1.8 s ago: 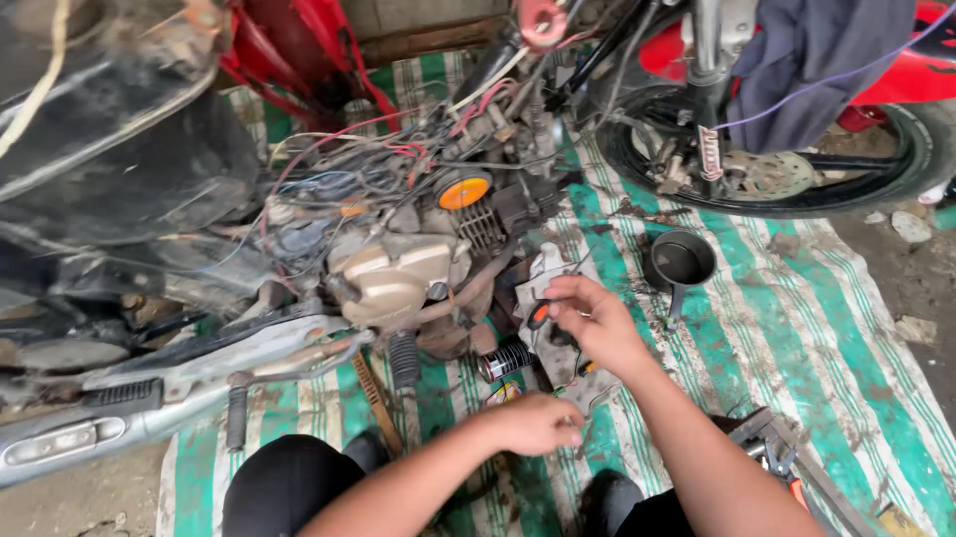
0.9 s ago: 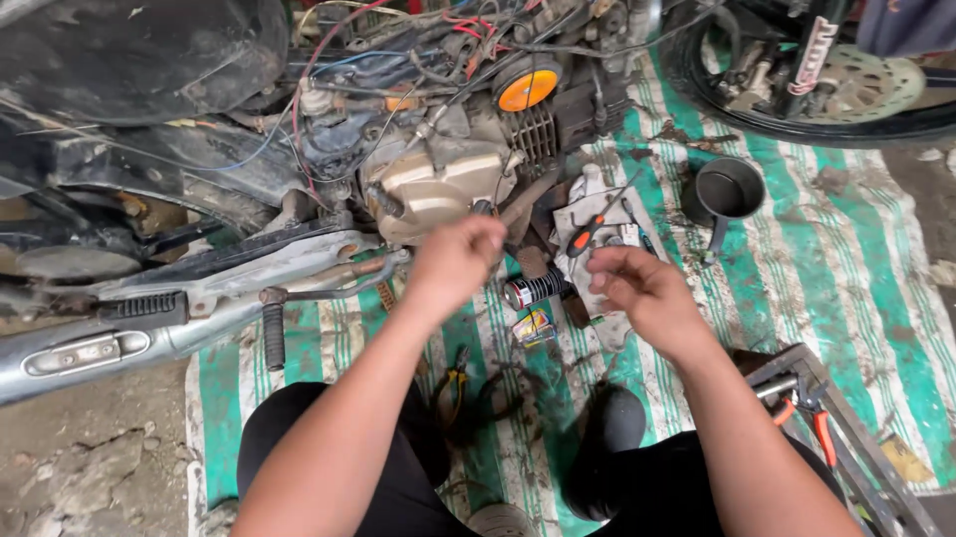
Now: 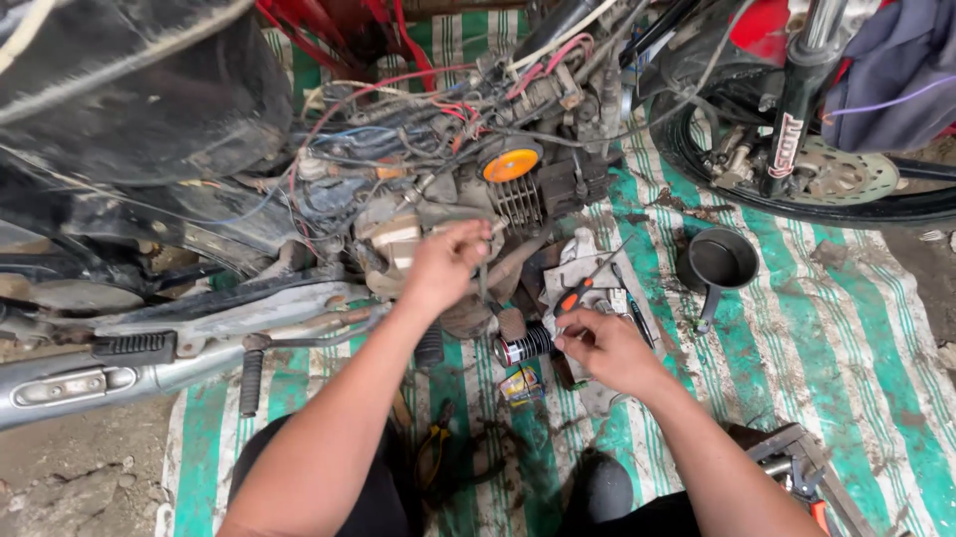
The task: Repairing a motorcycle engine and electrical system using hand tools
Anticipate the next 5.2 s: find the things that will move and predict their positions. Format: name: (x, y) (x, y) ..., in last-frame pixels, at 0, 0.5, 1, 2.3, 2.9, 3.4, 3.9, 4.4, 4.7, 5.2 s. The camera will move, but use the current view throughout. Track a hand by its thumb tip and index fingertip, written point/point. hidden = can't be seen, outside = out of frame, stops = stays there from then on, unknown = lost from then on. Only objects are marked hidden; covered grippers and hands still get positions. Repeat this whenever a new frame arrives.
thin black wire: (494, 201) (512, 193) (520, 180) (515, 196) (515, 196) (515, 196) (518, 201) (519, 197) (498, 211) (495, 230)
left hand: (486, 253)/(486, 231) (500, 266)/(509, 237) (525, 231)/(516, 235) (398, 199)/(396, 155) (422, 219)/(435, 205) (497, 293)/(494, 266) (516, 288)/(522, 270) (488, 283)/(491, 277) (486, 320)/(485, 310) (454, 321)/(458, 330)
right hand: (561, 344)/(557, 327) (507, 309)/(510, 273) (487, 280)/(493, 247) (520, 261)/(518, 243) (575, 292)/(572, 279) (565, 303)/(564, 287) (563, 325)/(560, 309) (551, 331)/(547, 318) (545, 341)/(542, 328) (568, 343)/(568, 328)

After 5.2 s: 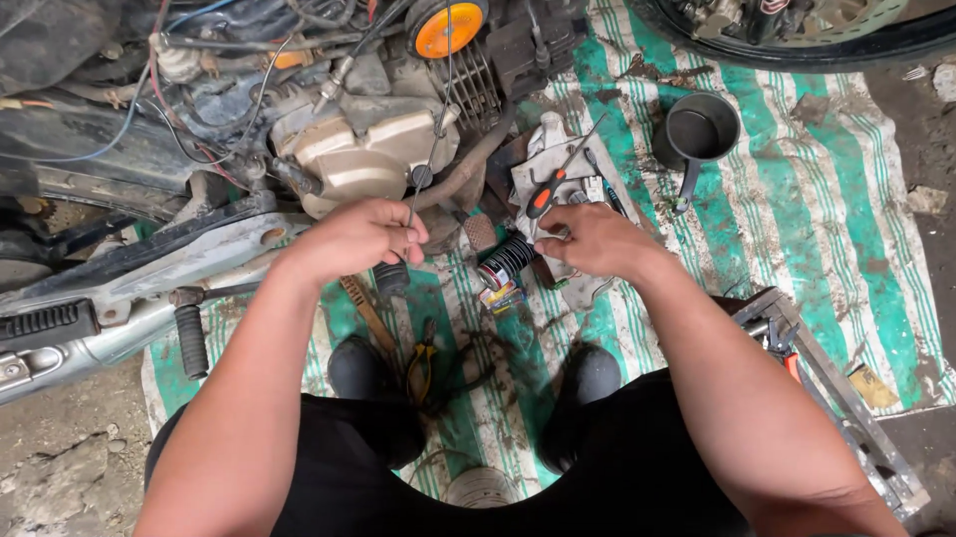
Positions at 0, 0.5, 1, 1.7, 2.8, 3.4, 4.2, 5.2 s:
thin black wire: (442, 119) (322, 91) (360, 114) (347, 126) (347, 126) (347, 126) (347, 126) hidden
left hand: (415, 238)/(422, 248) (232, 161)/(258, 166) (275, 161)/(259, 111) (516, 53)/outside outside outside outside outside
right hand: (545, 244)/(543, 228) (522, 266)/(524, 247) (517, 265)/(515, 240) (510, 278)/(505, 261) (526, 274)/(522, 256) stops

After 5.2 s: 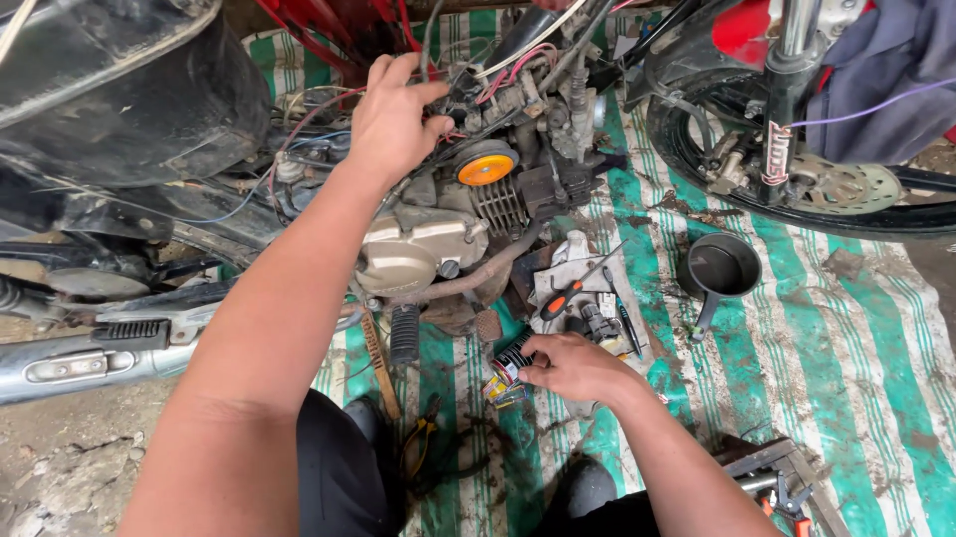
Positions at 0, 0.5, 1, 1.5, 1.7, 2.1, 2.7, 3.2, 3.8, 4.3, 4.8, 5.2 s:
thin black wire: hidden hidden hidden (409, 221) (392, 211) stops
left hand: (447, 121)/(443, 89) (460, 139)/(449, 117) (492, 141)/(467, 136) (485, 145)/(466, 151) (517, 250)/(494, 257) (489, 347)/(466, 359) (472, 375)/(458, 372) (486, 352)/(493, 349) (494, 343)/(506, 328) (483, 310)/(482, 302) (512, 286)/(546, 305) (688, 308)/(702, 251)
right hand: (522, 370)/(523, 357) (523, 376)/(524, 359) (519, 375)/(520, 357) (518, 376)/(518, 357) (526, 372)/(525, 353) (543, 357)/(543, 337) (540, 343)/(546, 300) (552, 329)/(595, 270) (554, 352)/(550, 318) (562, 325)/(622, 267) (560, 283)/(609, 257) (663, 280)/(632, 235)

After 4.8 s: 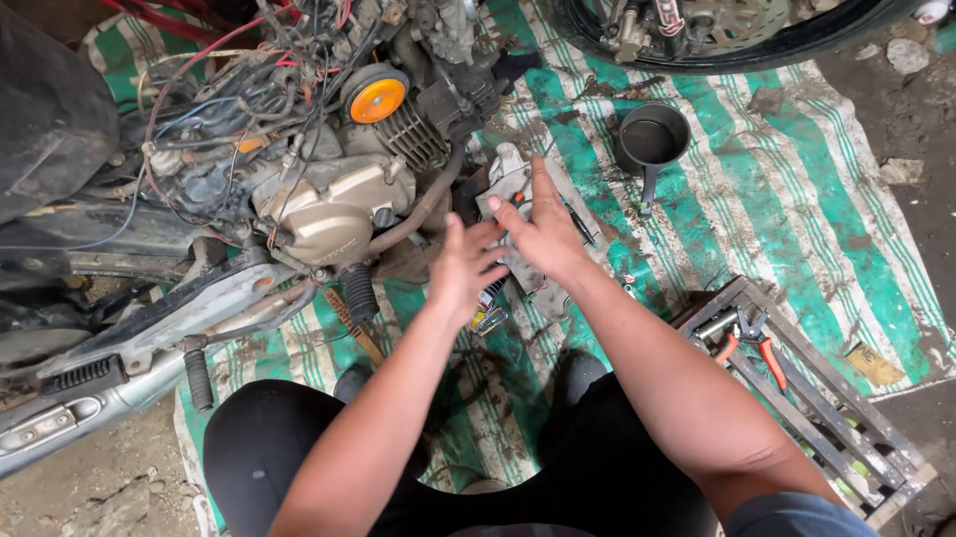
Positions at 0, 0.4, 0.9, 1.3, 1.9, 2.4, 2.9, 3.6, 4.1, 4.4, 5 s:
board with a rag and hand tools: (530, 224) (530, 224) (530, 224) (542, 222) (542, 221) (538, 269) (535, 267) (538, 306) (520, 370) (512, 373) (500, 370)
left hand: (448, 214)/(492, 224) (611, 180)/(614, 122) (517, 287)/(523, 302) (524, 272)/(501, 269) (535, 272)/(515, 266) (538, 310)/(511, 301) (508, 283)/(498, 288) (497, 278)/(485, 286) (509, 312)/(492, 320) (500, 312)/(484, 322) (497, 275)/(486, 297)
right hand: (490, 196)/(534, 157) (583, 161)/(547, 127) (696, 118)/(645, 117) (657, 156)/(655, 136) (623, 188)/(622, 156) (608, 199)/(615, 165) (603, 209)/(608, 210) (567, 275)/(588, 304) (548, 363)/(557, 388) (541, 374)/(528, 395) (541, 399)/(573, 410)

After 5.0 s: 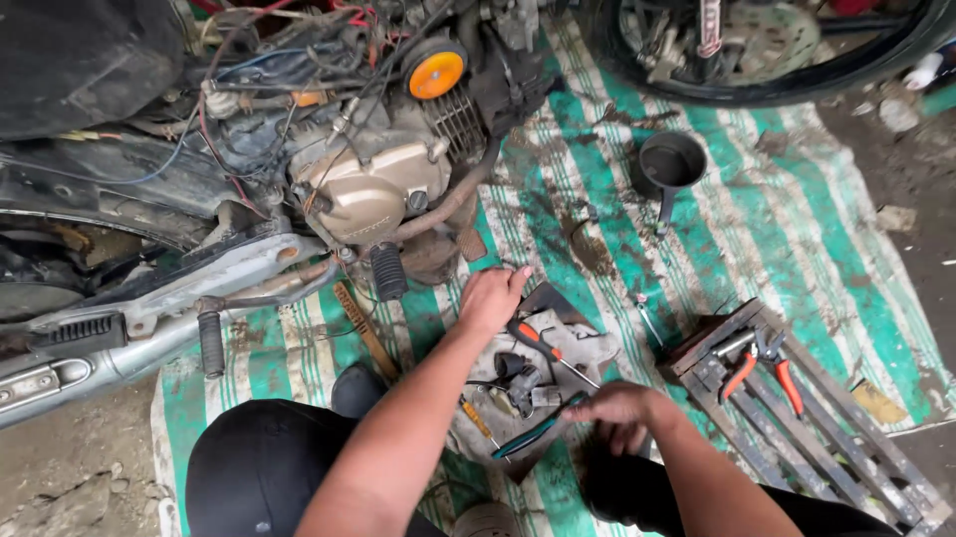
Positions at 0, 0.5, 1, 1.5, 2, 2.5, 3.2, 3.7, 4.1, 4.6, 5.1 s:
left hand: (524, 272)/(509, 296) (480, 256)/(474, 246) (491, 237)/(498, 216) (491, 238)/(498, 214) (476, 182)/(467, 156) (465, 163)/(440, 114) (358, 152)/(335, 101) (328, 128)/(293, 67) (324, 108)/(281, 43) (309, 93)/(283, 35) (312, 74)/outside
right hand: (560, 405)/(588, 422) (602, 286)/(609, 252) (615, 266)/(641, 214) (598, 262)/(612, 225) (572, 280)/(567, 252) (567, 293)/(557, 265) (453, 119)/(486, 57) (413, 95)/(474, 43) (425, 98)/(478, 48) (428, 96)/(475, 49) (444, 90)/(480, 48)

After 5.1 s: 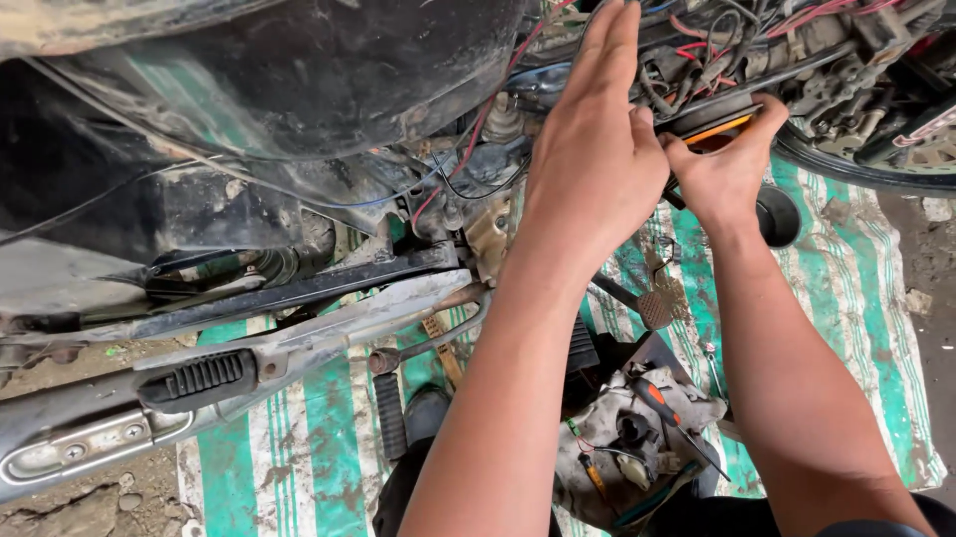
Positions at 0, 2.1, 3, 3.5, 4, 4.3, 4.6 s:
left hand: (628, 121)/(627, 1) (601, 82)/(610, 7) (672, 79)/outside (711, 83)/(711, 20) (667, 182)/(628, 156) (648, 169)/(600, 151) (660, 135)/(582, 142)
right hand: (669, 135)/(743, 104) (652, 86)/(625, 145) unknown

